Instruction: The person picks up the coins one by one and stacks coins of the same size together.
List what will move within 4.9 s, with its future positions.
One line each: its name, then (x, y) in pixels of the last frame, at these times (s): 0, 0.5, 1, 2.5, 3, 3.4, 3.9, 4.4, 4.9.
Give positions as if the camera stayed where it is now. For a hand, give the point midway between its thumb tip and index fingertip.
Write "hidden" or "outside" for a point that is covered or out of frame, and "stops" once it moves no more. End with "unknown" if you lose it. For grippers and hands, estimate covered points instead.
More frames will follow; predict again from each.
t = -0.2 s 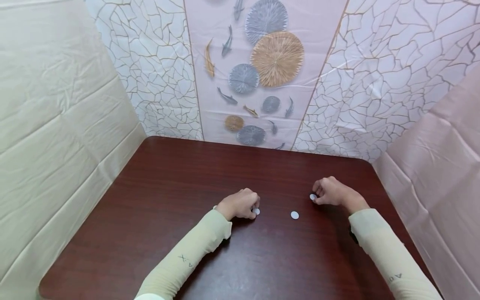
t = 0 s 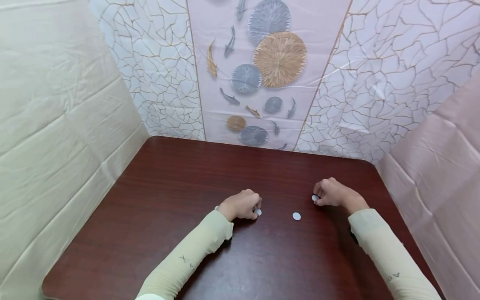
small silver coin: (315, 197) (314, 198) (313, 198) (285, 203) (272, 208) (264, 210) (261, 211) stops
right hand: (318, 198) (318, 199) (319, 199) (291, 204) (278, 209) (269, 211) (265, 212) stops

